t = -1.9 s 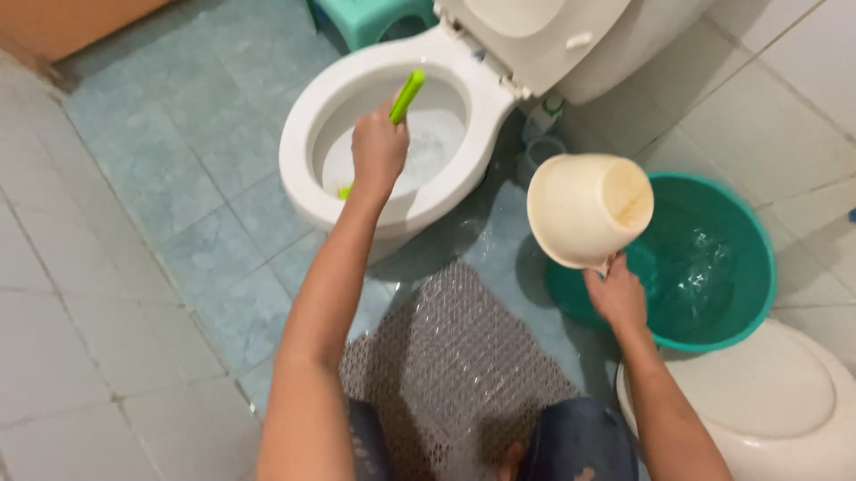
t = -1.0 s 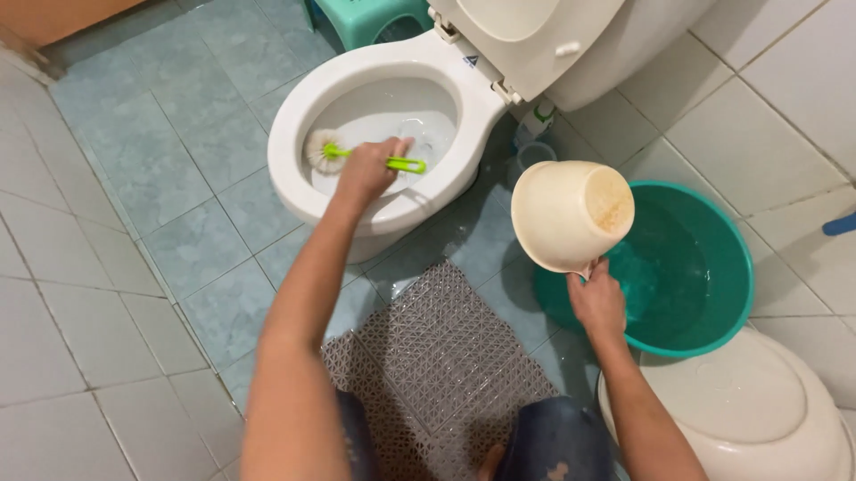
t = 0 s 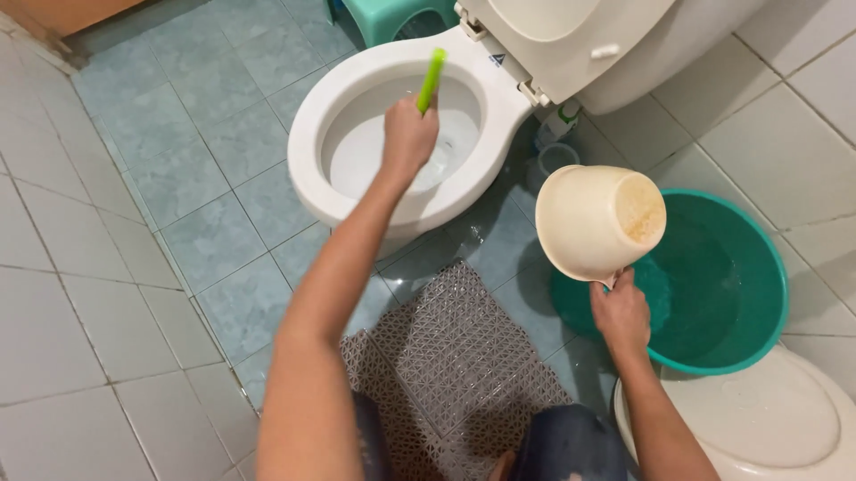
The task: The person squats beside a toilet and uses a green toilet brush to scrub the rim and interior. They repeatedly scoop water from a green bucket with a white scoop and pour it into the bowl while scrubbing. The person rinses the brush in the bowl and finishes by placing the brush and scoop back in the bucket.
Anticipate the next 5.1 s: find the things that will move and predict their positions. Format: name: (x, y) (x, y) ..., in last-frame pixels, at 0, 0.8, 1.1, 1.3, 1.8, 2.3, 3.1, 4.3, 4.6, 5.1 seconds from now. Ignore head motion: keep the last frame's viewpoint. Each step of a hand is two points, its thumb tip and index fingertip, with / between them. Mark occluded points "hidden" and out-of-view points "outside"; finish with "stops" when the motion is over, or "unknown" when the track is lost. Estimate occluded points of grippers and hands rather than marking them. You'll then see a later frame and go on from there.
green toilet brush: (417, 123) (397, 138) (381, 147) (411, 117) (443, 140) (418, 121) (409, 136) (383, 140) (371, 184) (371, 173)
cream plastic water scoop: (598, 224) (601, 222) (601, 221) (599, 224) (606, 220) (603, 219) (604, 220) (609, 215) (604, 214) (584, 143)
left hand: (434, 88)/(430, 118) (452, 139)/(435, 142) (424, 125)/(406, 144) (429, 99)/(421, 123) (426, 113)/(455, 122) (392, 127)/(409, 109) (406, 111)/(431, 130) (401, 137)/(387, 153) (392, 170)/(387, 184) (386, 169)/(383, 173)
right hand: (595, 275)/(618, 278) (595, 275)/(615, 277) (596, 274)/(614, 277) (593, 275)/(614, 277) (601, 274)/(619, 277) (600, 270)/(619, 271) (600, 274)/(621, 274) (606, 269)/(623, 276) (606, 269)/(625, 266) (536, 207)/(511, 220)

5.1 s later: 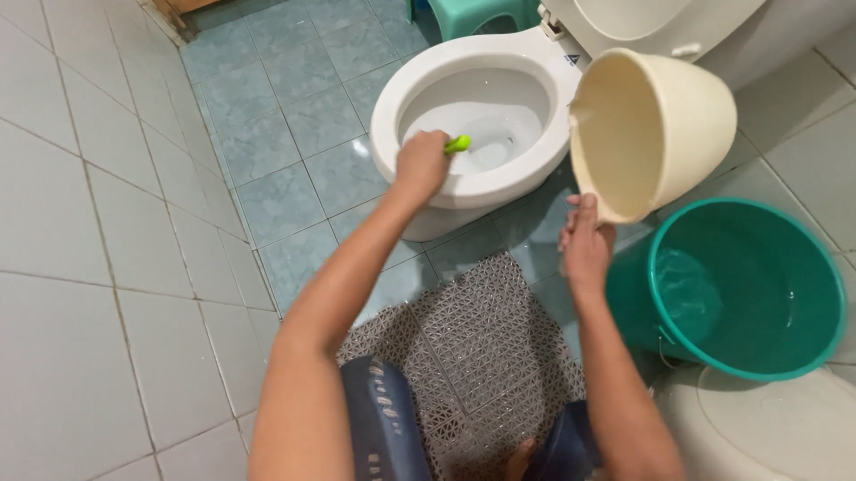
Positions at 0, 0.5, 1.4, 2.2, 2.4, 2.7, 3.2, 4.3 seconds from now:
green toilet brush: (435, 152) (398, 106) (392, 99) (449, 147) (479, 132) (558, 207) (539, 203) (430, 123)
cream plastic water scoop: (647, 139) (620, 183) (639, 176) (827, 281) (745, 304) (744, 303) (662, 229) (531, 106)
left hand: (449, 150)/(445, 154) (418, 88)/(415, 98) (387, 87)/(385, 88) (453, 140)/(456, 145) (495, 119)/(491, 134) (578, 208)/(573, 217) (555, 209)/(551, 214) (427, 126)/(418, 136)
right hand: (592, 196)/(564, 208) (568, 233)/(566, 256) (575, 248)/(574, 242) (800, 360)/(803, 358) (738, 359)/(740, 363) (747, 353)/(747, 351) (681, 304)/(666, 298) (533, 160)/(536, 161)

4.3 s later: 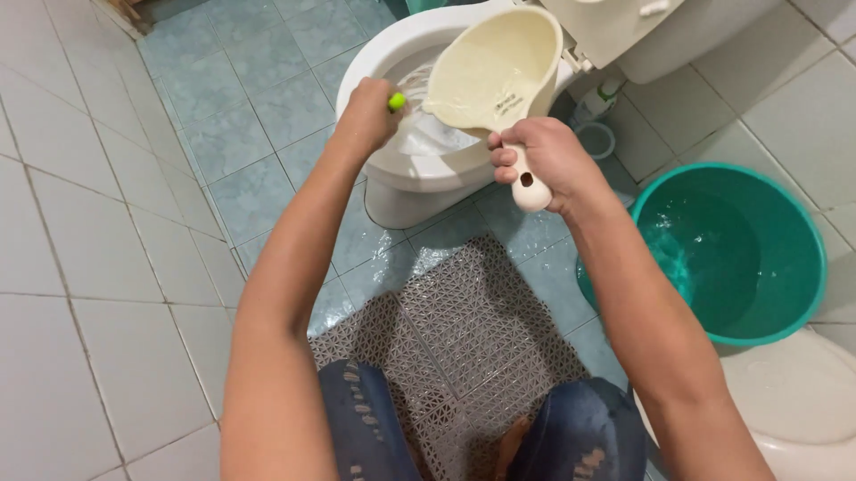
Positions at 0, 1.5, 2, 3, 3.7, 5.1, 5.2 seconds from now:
green toilet brush: (399, 104) (416, 101) (411, 106) (464, 66) (465, 113) (423, 99) (426, 107)
cream plastic water scoop: (496, 77) (625, 82) (645, 124) (647, 130) (620, 131) (607, 134) (607, 134)
left hand: (395, 108)/(387, 119) (409, 106)/(412, 102) (394, 113)/(402, 114) (465, 46)/(453, 69) (479, 119)/(479, 112) (429, 102)/(427, 91) (434, 107)/(433, 108)
right hand: (503, 135)/(506, 137) (603, 178)/(635, 141) (565, 200)/(571, 198) (576, 203)/(572, 206) (558, 201)/(554, 206) stops

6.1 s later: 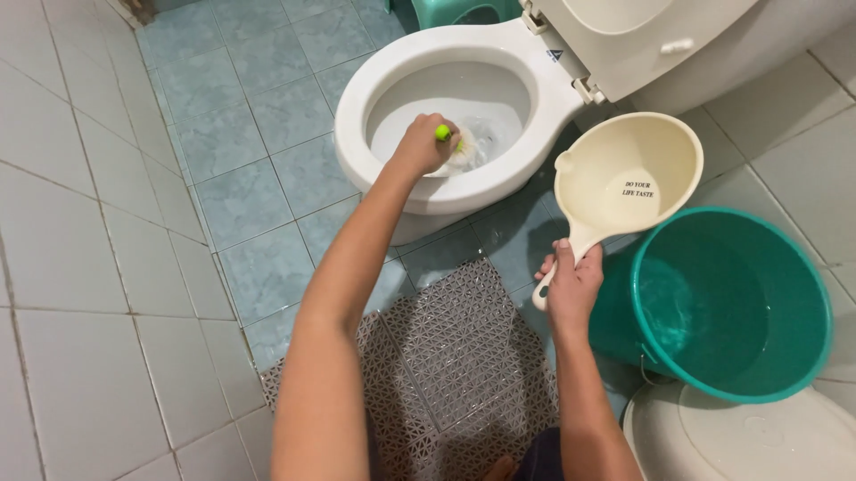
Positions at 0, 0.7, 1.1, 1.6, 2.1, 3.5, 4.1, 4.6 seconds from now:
green toilet brush: (452, 140) (418, 132) (417, 93) (377, 86) (407, 104) outside (652, 3) (614, 155)
cream plastic water scoop: (626, 178) (621, 179) (661, 164) (770, 309) (739, 278) (707, 88) (788, 280) (708, 310)
left hand: (456, 138)/(460, 145) (405, 133)/(407, 135) (421, 82)/(427, 92) (358, 66)/(373, 79) (400, 71)/(403, 99) outside (646, 72)/(666, 48) (621, 185)/(618, 182)
right hand: (566, 240)/(562, 244) (561, 239)/(561, 241) (578, 239)/(581, 236) (687, 361)/(745, 351) (733, 346)/(719, 332) (649, 220)/(699, 178) (726, 325)/(709, 326) (668, 351)/(695, 344)

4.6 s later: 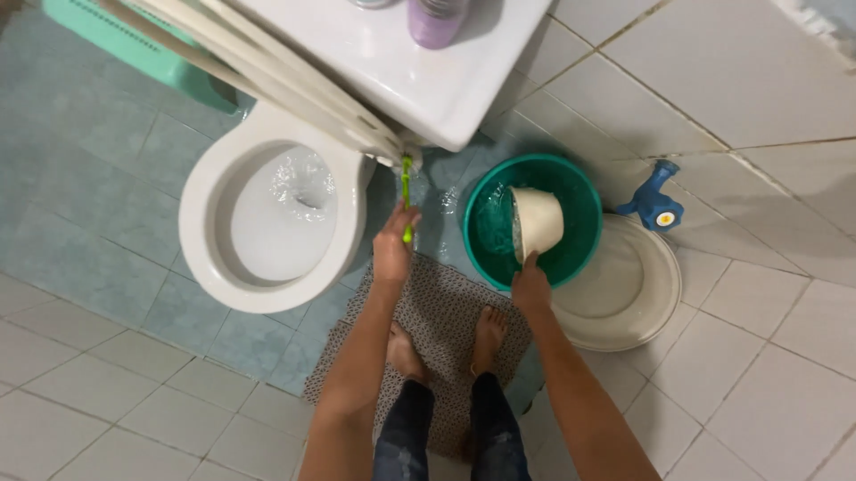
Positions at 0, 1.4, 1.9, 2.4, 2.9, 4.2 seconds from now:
cream plastic water scoop: (536, 224) (531, 164) (523, 182) (528, 183) (538, 178) (572, 202)
left hand: (422, 219)/(421, 213) (409, 179)/(396, 183) (406, 184)/(405, 182) (443, 181)/(438, 173) (468, 177)/(468, 167) (571, 184)/(552, 160)
right hand: (518, 274)/(537, 252) (498, 249)/(509, 227) (504, 265)/(516, 240) (507, 264)/(520, 239) (501, 274)/(523, 248) (554, 241)/(539, 211)

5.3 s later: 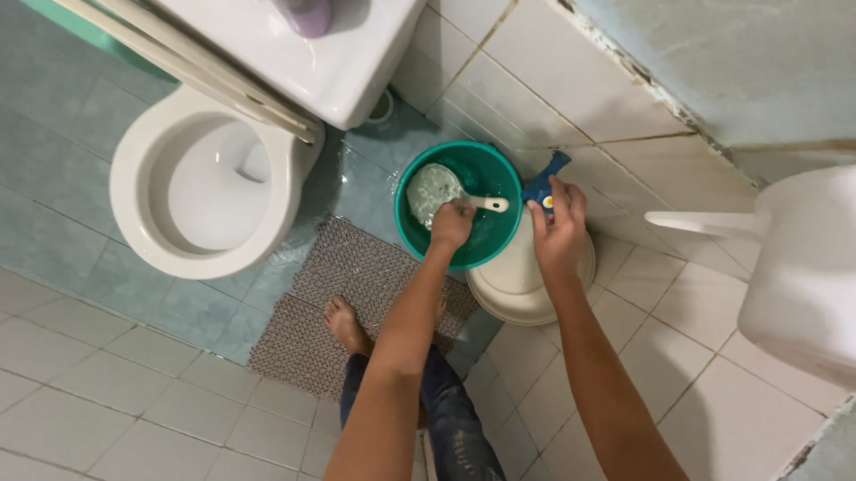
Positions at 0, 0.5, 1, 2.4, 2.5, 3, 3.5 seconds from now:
blue faucet knob: (550, 200) (553, 209) (553, 209) (553, 209) (553, 209) (545, 213) (553, 231)
left hand: (473, 207)/(471, 205) (505, 182)/(502, 186) (495, 163)/(522, 181) (405, 138)/(415, 135) (445, 144)/(436, 139) (521, 122)/(520, 127) (465, 198)/(452, 176)
right hand: (532, 202)/(552, 179) (543, 230)/(548, 223) (529, 199)/(528, 191) (434, 145)/(428, 156) (472, 140)/(496, 155) (518, 193)/(564, 200) (442, 162)/(448, 174)

